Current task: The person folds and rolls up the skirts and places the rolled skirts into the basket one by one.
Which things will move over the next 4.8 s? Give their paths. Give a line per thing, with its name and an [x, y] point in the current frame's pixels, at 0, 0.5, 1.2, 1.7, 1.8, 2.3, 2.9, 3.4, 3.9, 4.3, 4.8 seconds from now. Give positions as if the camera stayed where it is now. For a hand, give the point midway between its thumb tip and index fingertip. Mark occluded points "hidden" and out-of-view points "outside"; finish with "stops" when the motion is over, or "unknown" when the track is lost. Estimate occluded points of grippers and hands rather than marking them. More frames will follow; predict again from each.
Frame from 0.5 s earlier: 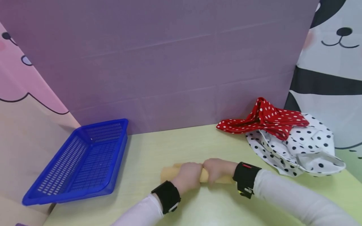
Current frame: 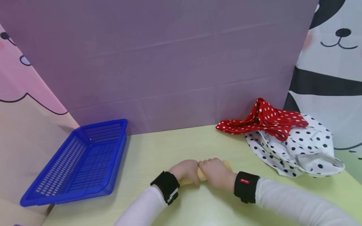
yellow skirt: [200, 175] [200, 174] [200, 174] [200, 176] [200, 176] [200, 178] [196, 190] [200, 188] [198, 189] [189, 188] [161, 174]
left hand: [197, 181] [198, 174] [197, 179] [197, 180] [197, 180] [201, 183] [209, 184] [213, 178] [212, 177] [204, 178] [171, 159]
right hand: [206, 173] [208, 177] [206, 172] [208, 181] [207, 180] [204, 175] [201, 171] [199, 170] [197, 172] [193, 166] [192, 144]

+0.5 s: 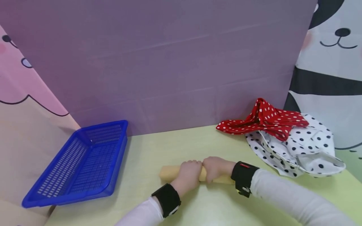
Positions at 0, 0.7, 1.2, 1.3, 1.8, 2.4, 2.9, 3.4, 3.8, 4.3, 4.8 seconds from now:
yellow skirt: [200, 175] [200, 174] [200, 176] [201, 177] [200, 178] [197, 190] [200, 189] [199, 190] [190, 188] [161, 174] [93, 124]
left hand: [199, 174] [197, 179] [198, 180] [198, 180] [201, 184] [210, 185] [213, 178] [213, 178] [204, 178] [171, 160] [104, 113]
right hand: [209, 178] [206, 173] [208, 181] [207, 181] [205, 175] [201, 171] [199, 171] [198, 172] [193, 167] [192, 145] [141, 164]

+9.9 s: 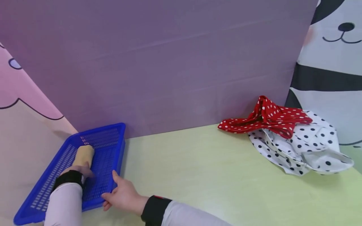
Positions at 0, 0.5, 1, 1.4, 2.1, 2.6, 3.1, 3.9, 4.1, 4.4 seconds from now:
yellow skirt: [80, 165] [78, 171] [76, 178] stops
left hand: [95, 163] [97, 149] [145, 122] [177, 130] [209, 135] [217, 135] [225, 127] [241, 129] [240, 126] unknown
right hand: [109, 182] [113, 175] [151, 143] [175, 144] [214, 141] [231, 131] [246, 121] [262, 125] [265, 117] unknown

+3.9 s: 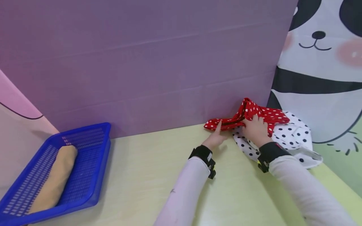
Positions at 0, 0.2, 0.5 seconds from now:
right hand: [244, 125] [247, 118] unknown

